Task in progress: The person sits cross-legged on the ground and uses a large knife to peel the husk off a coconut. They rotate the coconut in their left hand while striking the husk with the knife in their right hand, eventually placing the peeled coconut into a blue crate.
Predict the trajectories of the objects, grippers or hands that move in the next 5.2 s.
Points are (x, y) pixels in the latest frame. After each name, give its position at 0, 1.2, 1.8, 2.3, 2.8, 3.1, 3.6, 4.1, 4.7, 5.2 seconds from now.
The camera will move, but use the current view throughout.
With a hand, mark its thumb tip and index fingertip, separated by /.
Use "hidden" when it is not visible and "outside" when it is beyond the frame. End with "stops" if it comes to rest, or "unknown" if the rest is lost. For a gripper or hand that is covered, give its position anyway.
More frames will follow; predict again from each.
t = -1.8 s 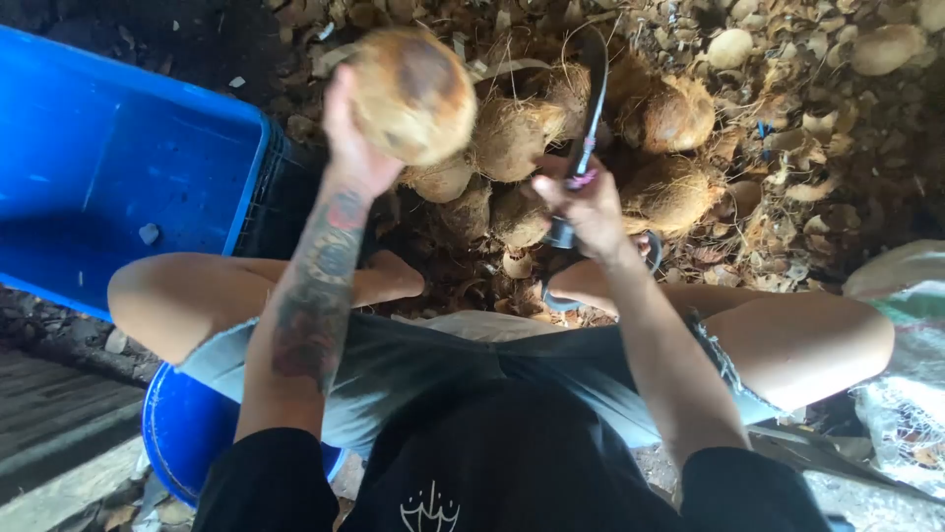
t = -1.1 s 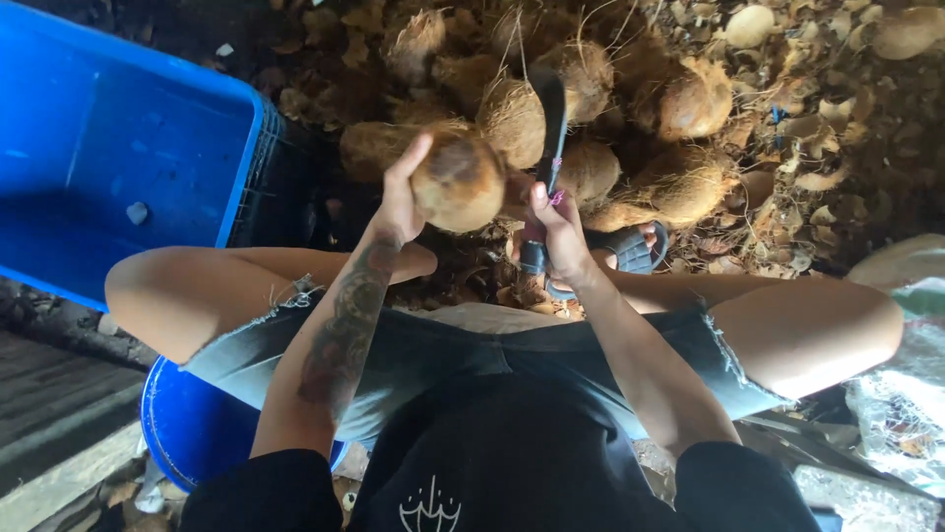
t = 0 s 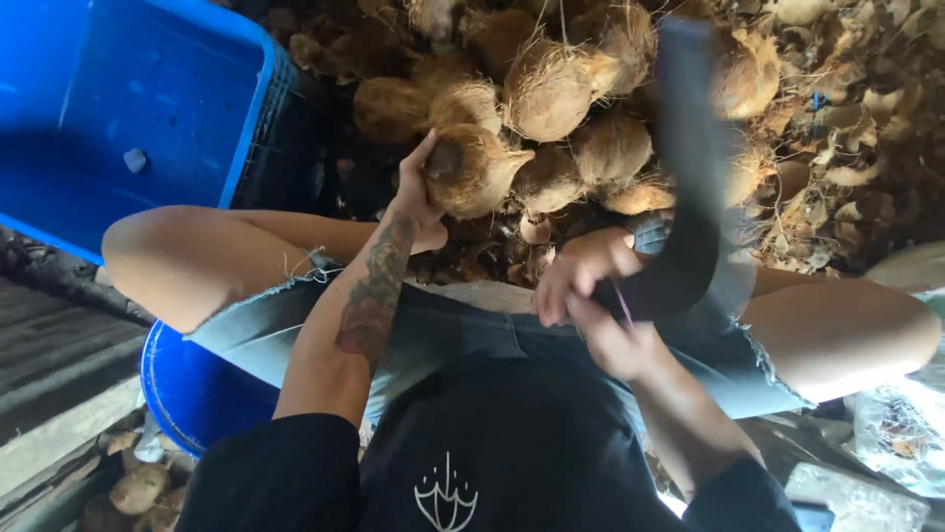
round brown coconut: (470, 170) (458, 147) (461, 143) (464, 141) (462, 142) (462, 143) (462, 161) (461, 165) (451, 152) (454, 149)
large curved knife: (687, 207) (626, 293) (607, 300) (511, 197) (537, 239) (540, 196) (505, 193) (697, 224) (654, 241) (528, 212)
left hand: (436, 131)/(464, 140) (416, 97)/(449, 107) (419, 102)/(453, 109) (423, 98)/(459, 105) (425, 105)/(463, 110) (409, 96)/(466, 97) (429, 118)/(452, 116) (427, 120)/(463, 128) (408, 119)/(451, 118) (413, 106)/(454, 103)
right hand: (567, 295)/(567, 299) (539, 297)/(533, 300) (533, 314)/(533, 318) (512, 268)/(512, 266) (534, 283)/(523, 286) (537, 257)/(535, 262) (520, 256)/(524, 251) (572, 303)/(582, 305) (552, 296)/(554, 300) (526, 290)/(518, 285)

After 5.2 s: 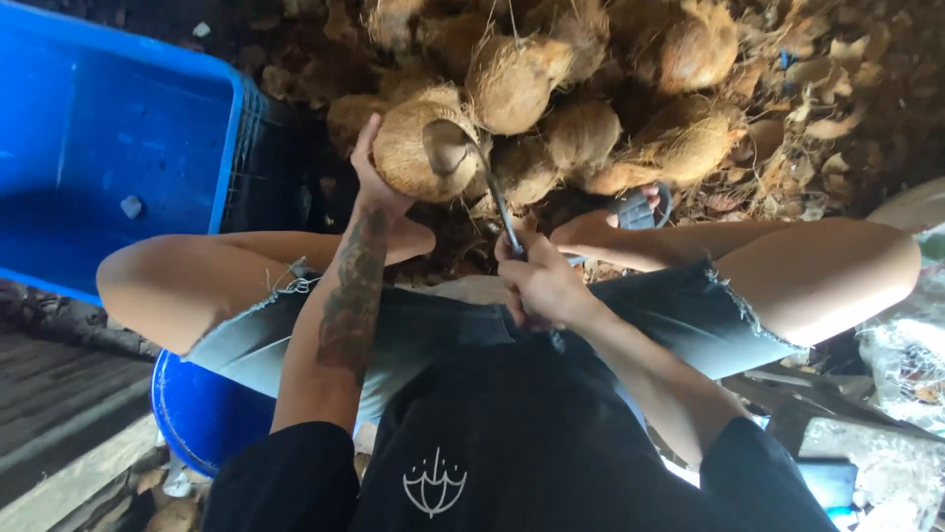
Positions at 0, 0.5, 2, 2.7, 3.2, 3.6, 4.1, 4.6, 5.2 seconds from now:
large curved knife: (496, 199) (524, 216) (581, 146) (641, 278) (614, 173) (532, 190) (484, 183) (504, 200) (553, 188)
left hand: (378, 113)/(419, 106) (360, 110)/(408, 96) (365, 116)/(412, 106) (384, 122)/(424, 115) (369, 123)/(412, 110) (358, 116)/(408, 97) (375, 123)/(426, 113) (428, 139)/(434, 89) (400, 113)/(428, 94)
right hand: (503, 276)/(495, 272) (514, 250)/(510, 260) (532, 251)/(527, 258) (511, 260)/(508, 254) (519, 259)/(523, 277) (520, 237)/(512, 230) (504, 252)/(501, 248) (493, 270)/(501, 262) (505, 291)/(527, 291)

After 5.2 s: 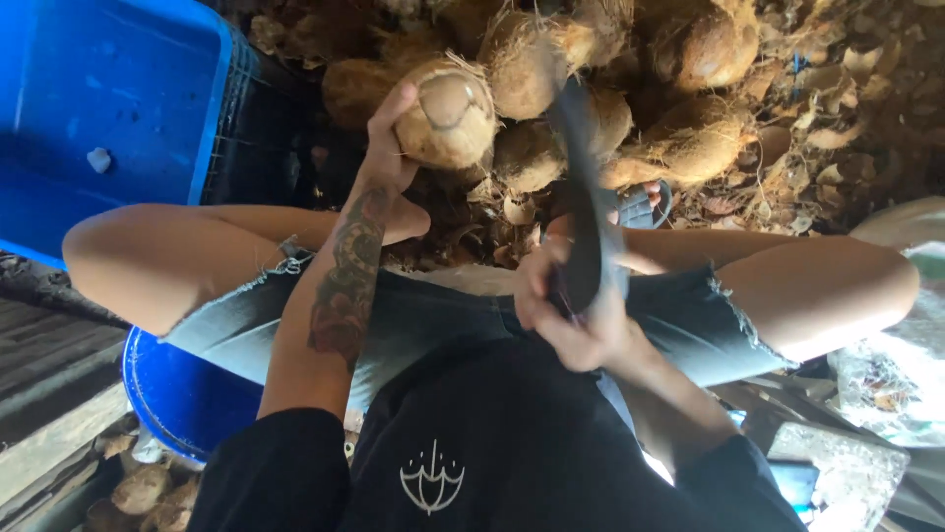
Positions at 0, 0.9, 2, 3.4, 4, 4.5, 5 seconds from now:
round brown coconut: (444, 117) (438, 121) (431, 125) (439, 123) (436, 119) (439, 147) (431, 135)
large curved knife: (582, 192) (577, 264) (659, 192) (550, 207) (536, 198) (575, 235) (592, 227)
left hand: (412, 89)/(442, 69) (397, 84)/(430, 83) (386, 94)/(421, 84) (399, 89)/(433, 86) (390, 79)/(434, 82) (412, 105)/(438, 110) (393, 89)/(426, 92)
right hand: (522, 297)/(545, 299) (513, 278)/(513, 266) (537, 251)/(549, 258) (515, 230)/(511, 220) (514, 242)/(529, 204) (514, 240)/(506, 236) (529, 254)/(524, 263)

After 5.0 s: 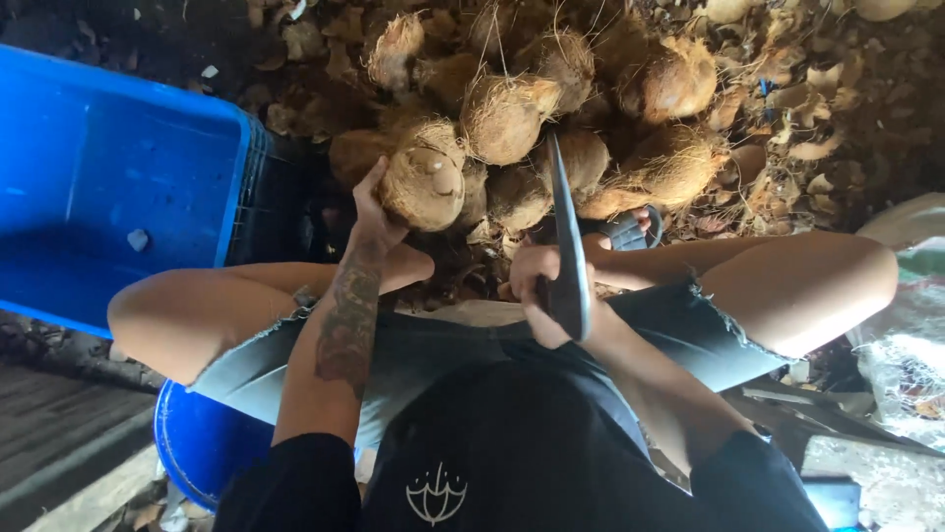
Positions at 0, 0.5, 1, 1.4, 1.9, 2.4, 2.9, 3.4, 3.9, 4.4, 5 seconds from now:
round brown coconut: (422, 188) (419, 187) (418, 187) (426, 183) (420, 183) (420, 178) (420, 182) (448, 171) (482, 173) (493, 152) (498, 149)
large curved knife: (569, 251) (535, 208) (476, 216) (477, 231) (523, 233) (540, 234) (507, 255) (550, 225) (559, 226) (590, 232) (566, 232)
left hand: (385, 152)/(416, 151) (376, 156)/(416, 150) (373, 155)/(417, 147) (378, 150)/(414, 141) (372, 157)/(413, 144) (374, 149)/(409, 140) (378, 154)/(417, 143) (411, 134)/(454, 134) (458, 117)/(499, 130) (470, 105)/(511, 120) (458, 87)/(500, 101)
right hand: (514, 281)/(511, 290) (514, 275)/(516, 279) (502, 283)/(505, 284) (485, 302)/(495, 279) (495, 283)/(500, 255) (501, 280)/(497, 278) (502, 284)/(504, 276) (527, 268)/(529, 270) (552, 280)/(562, 272) (572, 278)/(579, 264) (545, 301)/(549, 302)

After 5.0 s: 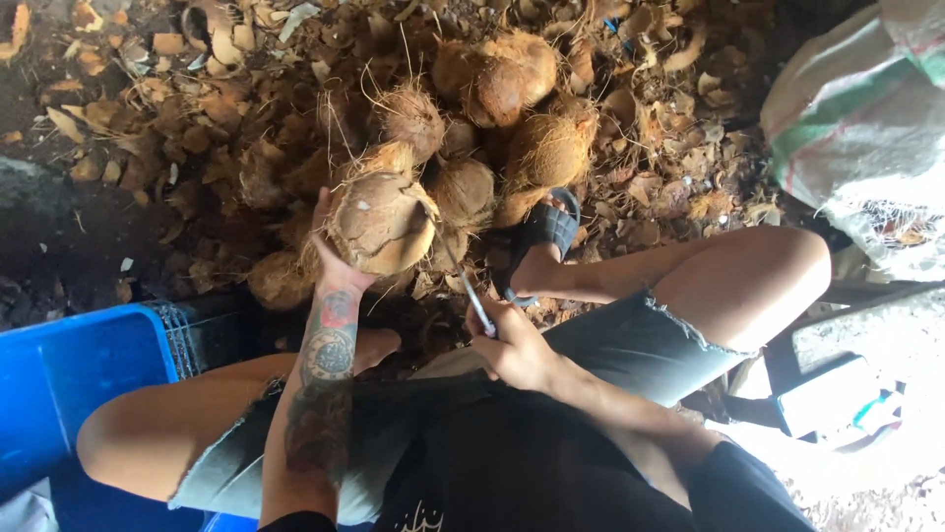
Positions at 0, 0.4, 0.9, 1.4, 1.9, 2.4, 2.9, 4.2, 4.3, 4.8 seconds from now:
round brown coconut: (380, 223) (394, 226) (406, 224) (392, 211) (418, 227) (411, 222) (409, 217) (409, 222) stops
large curved knife: (462, 276) (465, 248) (501, 241) (486, 240) (473, 260) (476, 269) (462, 249) (485, 279) (477, 257) (473, 259)
left hand: (310, 196)/(360, 181) (343, 200)/(384, 191) (347, 193)/(392, 180) (305, 209)/(362, 184) (375, 214)/(398, 203) (366, 211)/(390, 198) (372, 210)/(385, 192) (353, 217)/(381, 194) (348, 216)/(383, 191) (362, 214)/(412, 200)
right hand: (475, 348)/(477, 348) (483, 294)/(487, 305) (478, 288)/(484, 280) (490, 277)/(487, 291) (481, 307)/(488, 315) (476, 311)/(486, 303) (477, 304)/(489, 300) (485, 303)/(491, 316) (489, 301)/(490, 311) (488, 306)/(495, 309)

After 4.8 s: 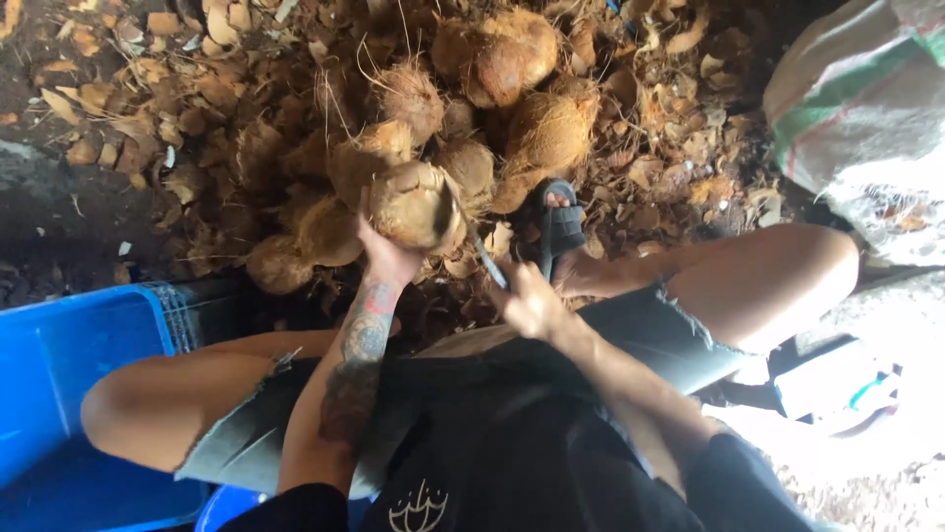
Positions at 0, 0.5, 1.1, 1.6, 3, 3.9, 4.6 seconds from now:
round brown coconut: (412, 207) (411, 208) (402, 219) (391, 229) (334, 254) (349, 250) (355, 249)
large curved knife: (475, 239) (469, 250) (454, 249) (440, 251) hidden (487, 271) (471, 268)
left hand: (365, 189)/(415, 179) (388, 186)/(399, 166) (385, 197)/(388, 184) (354, 208)/(370, 197) (279, 247)/(318, 221) (298, 249)/(338, 227) (308, 244)/(337, 224)
right hand: (490, 287)/(496, 290) (482, 325)/(486, 325) (476, 304)/(482, 304) (473, 302)/(479, 301) (431, 314)/(444, 308) (465, 288)/(458, 299) (437, 295)/(449, 295)

